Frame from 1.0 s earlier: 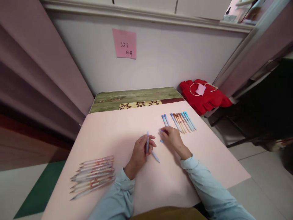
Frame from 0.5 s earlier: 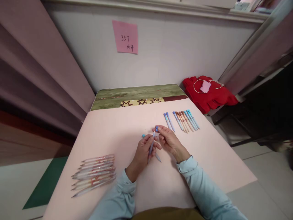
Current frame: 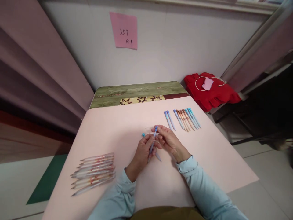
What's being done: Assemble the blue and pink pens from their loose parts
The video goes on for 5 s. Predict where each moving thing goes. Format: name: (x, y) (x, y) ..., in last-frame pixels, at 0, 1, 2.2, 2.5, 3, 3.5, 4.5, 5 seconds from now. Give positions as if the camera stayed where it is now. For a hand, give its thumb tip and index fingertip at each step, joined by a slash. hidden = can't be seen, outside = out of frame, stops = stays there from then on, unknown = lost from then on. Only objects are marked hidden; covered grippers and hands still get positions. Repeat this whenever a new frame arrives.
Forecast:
right hand: (157, 127)/(156, 127) (159, 128)/(157, 128) (158, 130)/(155, 130) (157, 131)/(155, 131) (157, 131)/(156, 132) (158, 129)/(157, 131) (156, 133)/(156, 134) (166, 126)/(166, 127)

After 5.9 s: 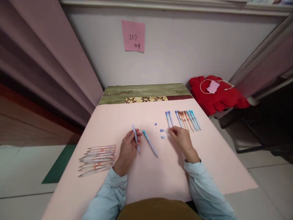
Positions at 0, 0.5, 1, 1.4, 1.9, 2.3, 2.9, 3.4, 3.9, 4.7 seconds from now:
light blue pen body: (136, 137) (149, 143) (156, 148) (155, 148) (147, 145) (140, 144) (142, 143) (148, 148) stops
small light blue pen cap: (163, 137) (163, 135) (163, 131) (159, 137) (148, 136) (140, 133) (142, 135) (151, 141) (152, 141) hidden
small blue pen ring: (156, 124) (156, 124) (156, 124) (156, 124) (156, 124) (156, 124) (147, 126) (134, 132) (138, 133) (131, 138)
left hand: (136, 131)/(138, 130) (148, 136)/(152, 136) (158, 141)/(161, 140) (158, 141)/(161, 142) (147, 137)/(151, 136) (139, 135)/(143, 133) (141, 136)/(146, 138) (150, 140)/(154, 142) (151, 140)/(155, 143) (150, 141)/(152, 145)
right hand: (170, 131)/(168, 133) (164, 135)/(164, 136) (164, 129)/(162, 130) (161, 135)/(160, 135) (165, 132)/(163, 130) (168, 131)/(167, 132) (156, 124)/(155, 123) (153, 138)/(153, 134) (156, 135)/(157, 132) (151, 141)/(150, 138)

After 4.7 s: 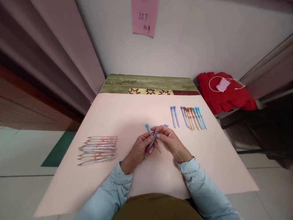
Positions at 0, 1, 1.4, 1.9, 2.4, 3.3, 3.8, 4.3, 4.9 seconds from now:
light blue pen body: (152, 142) (152, 144) (152, 143) (153, 143) (152, 142) (145, 134) (169, 121) (173, 115) (173, 115)
blue pen topper: (166, 125) (163, 125) (159, 130) (158, 132) (157, 133) (142, 121) (165, 110) (171, 106) (171, 106)
small blue pen ring: (156, 133) (158, 137) (157, 133) (156, 134) (156, 134) (148, 128) hidden hidden hidden
left hand: (155, 135)/(157, 140) (155, 136)/(160, 135) (155, 135)/(160, 137) (155, 135)/(160, 137) (155, 135)/(158, 138) (146, 130)/(147, 128) (142, 128)/(147, 127) (143, 130)/(144, 130) (143, 131)/(142, 129)
right hand: (157, 135)/(156, 132) (165, 126)/(164, 124) (160, 131)/(160, 129) (160, 133)/(159, 130) (159, 134)/(156, 132) (148, 148)/(149, 148) (174, 128)/(174, 130) (184, 123)/(182, 122) (154, 141)/(155, 142)

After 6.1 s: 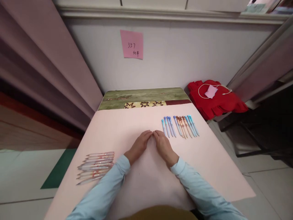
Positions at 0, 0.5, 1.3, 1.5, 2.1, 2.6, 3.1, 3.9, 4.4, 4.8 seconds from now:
light blue pen body: (167, 126) (167, 126) (167, 126) (167, 126) (167, 126) (167, 126) (170, 124) (173, 124) stops
blue pen topper: (165, 117) (165, 117) (165, 117) (165, 117) (165, 117) (165, 117) (168, 115) (172, 115) stops
pen with turquoise cap: (163, 127) (163, 127) (163, 127) (163, 127) (163, 127) (164, 126) (170, 125) stops
left hand: (149, 137)/(154, 133) (145, 139)/(148, 135) (143, 135)/(141, 134) (144, 136)/(143, 135) (155, 126)/(155, 125) (163, 128)/(161, 122) (167, 126)/(168, 122) (171, 127)/(171, 123) (141, 137)/(140, 135) (141, 153)/(142, 150)
right hand: (156, 136)/(151, 134) (155, 140)/(153, 133) (148, 137)/(148, 136) (148, 137)/(149, 136) (189, 126)/(188, 127) (198, 128)/(198, 127) (196, 125)/(195, 123) (195, 127)/(195, 125) (179, 133)/(177, 133) (154, 140)/(151, 133)

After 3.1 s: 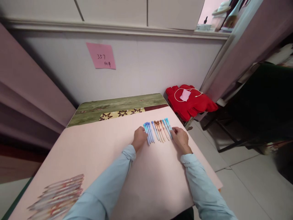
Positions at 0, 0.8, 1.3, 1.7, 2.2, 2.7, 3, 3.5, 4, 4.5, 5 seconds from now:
left hand: (145, 136)/(146, 131) (148, 136)/(149, 131) (112, 153)/(112, 150) (111, 173)/(114, 168) (112, 170)/(114, 166) (126, 165)/(128, 157) (127, 156)/(133, 148) (131, 153)/(134, 149) (117, 171)/(119, 167) (114, 184)/(118, 180) unknown
right hand: (172, 131)/(172, 129) (172, 132)/(172, 130) (152, 142)/(152, 142) (129, 154)/(126, 147) (132, 157)/(129, 157) (138, 154)/(134, 151) (142, 158)/(141, 149) (137, 154)/(136, 150) (135, 157)/(131, 157) (156, 156)/(151, 156) (182, 140)/(185, 134)

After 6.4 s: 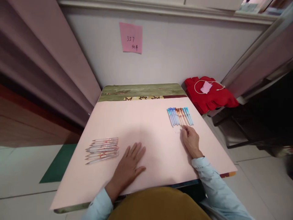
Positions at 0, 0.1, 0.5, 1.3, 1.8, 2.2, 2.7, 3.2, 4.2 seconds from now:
bunch of pink pens: (103, 150) (103, 150) (103, 150) (105, 151) (106, 149) (107, 145) (109, 143) (112, 143) (105, 148)
left hand: (142, 164)/(144, 148) (144, 167)/(147, 150) (142, 168)/(144, 150) (102, 160)/(110, 141) (109, 151)/(110, 145) (113, 142)/(107, 139) (114, 140)/(106, 131) (119, 140)/(106, 130) (135, 136)/(136, 130)
right hand: (184, 130)/(183, 127) (184, 131)/(183, 128) (181, 133)/(181, 131) (175, 134)/(174, 131) (171, 134)/(170, 132) (179, 128)/(179, 127) (177, 130)/(175, 130) (183, 132)/(186, 130) (155, 132)/(154, 134)

